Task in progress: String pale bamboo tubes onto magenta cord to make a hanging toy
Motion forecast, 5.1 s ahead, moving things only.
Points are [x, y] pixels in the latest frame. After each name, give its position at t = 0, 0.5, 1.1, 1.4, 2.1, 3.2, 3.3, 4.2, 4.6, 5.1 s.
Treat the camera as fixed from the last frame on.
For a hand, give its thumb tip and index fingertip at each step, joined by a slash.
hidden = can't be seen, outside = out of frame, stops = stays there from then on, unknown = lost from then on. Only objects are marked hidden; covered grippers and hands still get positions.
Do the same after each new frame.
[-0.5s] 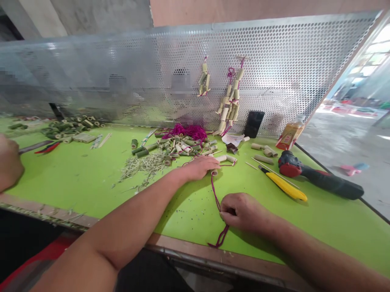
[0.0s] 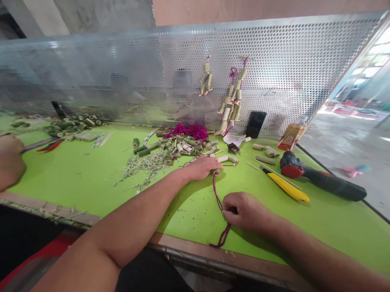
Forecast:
magenta cord strung with bamboo tubes: [215, 190] [216, 190] [217, 189] [218, 190] [220, 192] [223, 192] [224, 192] [221, 190] stops
left hand: [211, 168]/[223, 169] [207, 169]/[224, 169] [204, 168]/[223, 167] [205, 168]/[223, 168] [215, 170]/[218, 171] [207, 166]/[217, 167] [207, 167]/[218, 166] [211, 179]/[210, 180] [208, 169]/[222, 168] [210, 171]/[223, 172]
right hand: [230, 213]/[230, 218] [233, 213]/[233, 216] [232, 211]/[234, 213] [227, 212]/[234, 217] [226, 194]/[224, 197] [223, 180]/[224, 184] [224, 179]/[225, 184] [221, 192]/[223, 194] [218, 197]/[221, 203] [267, 173]/[272, 175]

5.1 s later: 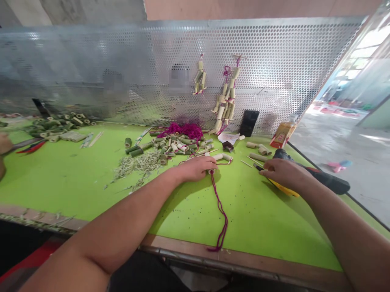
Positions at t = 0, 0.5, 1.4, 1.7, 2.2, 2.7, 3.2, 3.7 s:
wide pale bamboo tube: [211, 171] [211, 170] [211, 170] [213, 166] [215, 168] [219, 171] [220, 161] [262, 230]
magenta cord strung with bamboo tubes: [215, 190] [215, 190] [215, 190] [217, 188] [219, 188] [221, 191] [216, 177] [219, 169]
yellow utility knife: [281, 186] [276, 179] [264, 184] [283, 188] stops
short thin bamboo stick: [247, 163] [247, 163] [237, 175] [235, 174] [235, 174] hidden hidden hidden
left hand: [205, 170]/[218, 170] [204, 167]/[218, 169] [210, 170]/[217, 172] [211, 172]/[216, 168] [215, 174]/[218, 169] [219, 177]/[221, 172] [221, 165]/[222, 158] [257, 245]/[270, 228]
right hand: [260, 170]/[265, 172] [266, 175]/[261, 171] [246, 173]/[240, 173] [257, 165]/[253, 166] [236, 178]/[233, 179] [220, 184]/[223, 189] [230, 171]/[228, 166] unknown

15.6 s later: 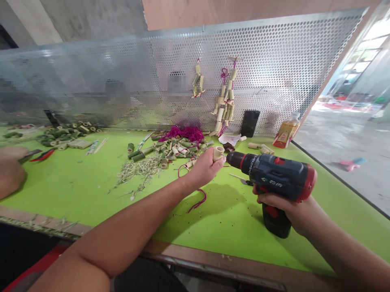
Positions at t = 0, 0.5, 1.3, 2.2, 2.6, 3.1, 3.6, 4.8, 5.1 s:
black and red cordless drill: [275, 177] [278, 176] [274, 181] [277, 178] [278, 178] [275, 179] [270, 183] [276, 180] [270, 182]
left hand: [223, 160]/[220, 158] [223, 160]/[220, 157] [223, 154]/[219, 157] [219, 157]/[215, 153] [223, 158]/[220, 156] [224, 156]/[221, 159] [222, 155]/[220, 156] [225, 154]/[222, 157] [221, 152]/[219, 153]

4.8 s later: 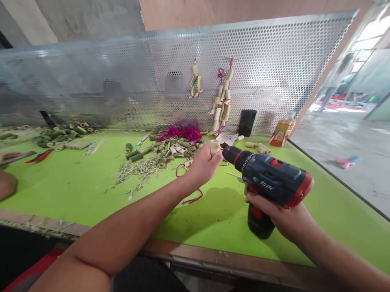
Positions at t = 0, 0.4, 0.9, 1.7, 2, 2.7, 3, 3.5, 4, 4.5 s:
wide pale bamboo tube: [214, 148] [214, 146] [206, 144] [209, 143] [209, 142] [211, 144] [210, 143] [210, 145] [215, 149] [214, 148]
black and red cordless drill: [271, 177] [265, 179] [263, 178] [278, 183] [275, 185] [275, 184] [278, 183] [274, 180] [271, 181] [272, 177]
left hand: [222, 153]/[219, 155] [218, 151]/[216, 152] [214, 147]/[211, 151] [218, 148]/[215, 149] [217, 148]/[215, 148] [218, 150]/[215, 151] [218, 149]/[215, 150] [217, 149]/[213, 151] [217, 154]/[214, 156] [217, 154]/[213, 156]
right hand: [248, 193]/[249, 192] [240, 196]/[241, 195] [240, 195]/[242, 192] [253, 196]/[247, 180] [253, 200]/[248, 191] [252, 198]/[249, 191] [252, 199]/[250, 190] [253, 196]/[252, 189] [257, 194]/[256, 190] [252, 192]/[251, 184]

